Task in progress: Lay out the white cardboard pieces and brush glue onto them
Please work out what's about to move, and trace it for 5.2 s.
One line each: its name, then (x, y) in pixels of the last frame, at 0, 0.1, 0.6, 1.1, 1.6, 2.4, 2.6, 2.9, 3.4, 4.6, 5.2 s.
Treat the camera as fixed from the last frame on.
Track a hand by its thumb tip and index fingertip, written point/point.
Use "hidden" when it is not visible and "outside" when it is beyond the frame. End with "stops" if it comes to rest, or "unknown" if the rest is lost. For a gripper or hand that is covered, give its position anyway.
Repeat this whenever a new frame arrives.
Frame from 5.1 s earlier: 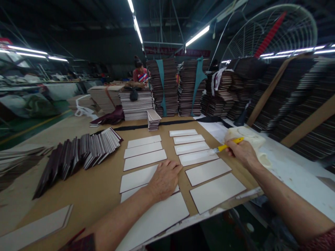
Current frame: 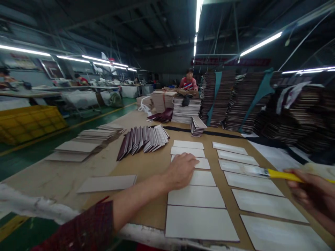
yellow-handled glue brush: (283, 176) (252, 156) (193, 138) (187, 140) (196, 139) (212, 139) (201, 139) (203, 141) (204, 141) (209, 147) (214, 145)
left hand: (192, 170)/(198, 165) (178, 157)/(183, 155) (176, 154)/(177, 152) (176, 155)/(177, 152) (176, 154)/(176, 152) (176, 154)/(176, 152) (176, 154)/(176, 152) (176, 154)/(176, 152) (170, 155)/(172, 157) (169, 155)/(171, 158) (169, 151)/(171, 152)
right hand: (278, 166)/(279, 167) (253, 153)/(256, 154) (194, 134)/(193, 136) (188, 135)/(188, 138) (195, 134)/(196, 136) (211, 134)/(212, 137) (201, 134)/(201, 137) (203, 136)/(203, 138) (205, 136)/(205, 139) (208, 142)/(209, 146) (214, 141)/(214, 143)

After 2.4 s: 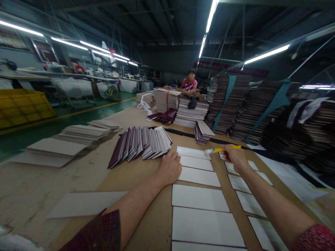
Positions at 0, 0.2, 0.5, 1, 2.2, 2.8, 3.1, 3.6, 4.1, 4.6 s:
yellow-handled glue brush: (221, 149) (209, 148) (211, 151) (214, 151) (219, 159) (228, 158) (209, 167) (201, 169) (204, 169) (228, 174)
left hand: (180, 164)/(180, 161) (180, 164)/(180, 161) (180, 164)/(180, 161) (173, 164)/(175, 167) (172, 165)/(174, 168) (173, 160)/(175, 162) (171, 179)/(176, 184) (169, 186)/(176, 185) stops
right hand: (221, 144)/(221, 147) (209, 143)/(209, 146) (211, 145)/(211, 148) (215, 146)/(215, 149) (218, 153)/(219, 157) (227, 153)/(227, 156) (210, 161)/(210, 162) (201, 163)/(201, 166) (204, 162)/(204, 166) (228, 165)/(228, 170)

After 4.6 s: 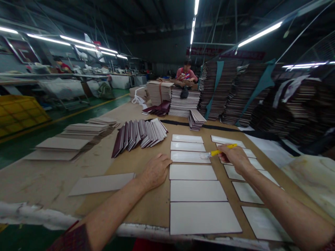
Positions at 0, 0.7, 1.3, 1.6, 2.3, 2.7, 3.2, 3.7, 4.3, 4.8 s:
yellow-handled glue brush: (217, 152) (209, 158) (194, 167) (201, 167) (232, 168) (233, 170) (202, 187) (213, 187) (248, 191) (241, 204)
left hand: (166, 167)/(173, 165) (165, 179)/(172, 180) (167, 190)/(174, 186) (166, 190)/(174, 185) (165, 189)/(174, 185) (165, 197)/(176, 190) (165, 208)/(176, 202) (166, 208)/(175, 204) (165, 207)/(175, 203) (167, 229)/(178, 220)
right hand: (216, 145)/(217, 149) (211, 154)/(212, 155) (195, 163)/(196, 165) (201, 163)/(201, 164) (232, 164)/(232, 165) (234, 166)/(233, 166) (202, 182)/(202, 182) (212, 181)/(213, 184) (246, 183)/(245, 186) (246, 198)/(241, 199)

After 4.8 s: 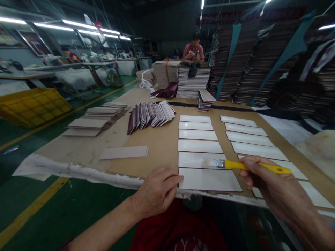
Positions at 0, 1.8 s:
yellow-handled glue brush: (240, 166) (229, 180)
left hand: (174, 184)/(183, 178) (180, 186)/(181, 189)
right hand: (244, 160)/(241, 164) (228, 173)/(224, 175)

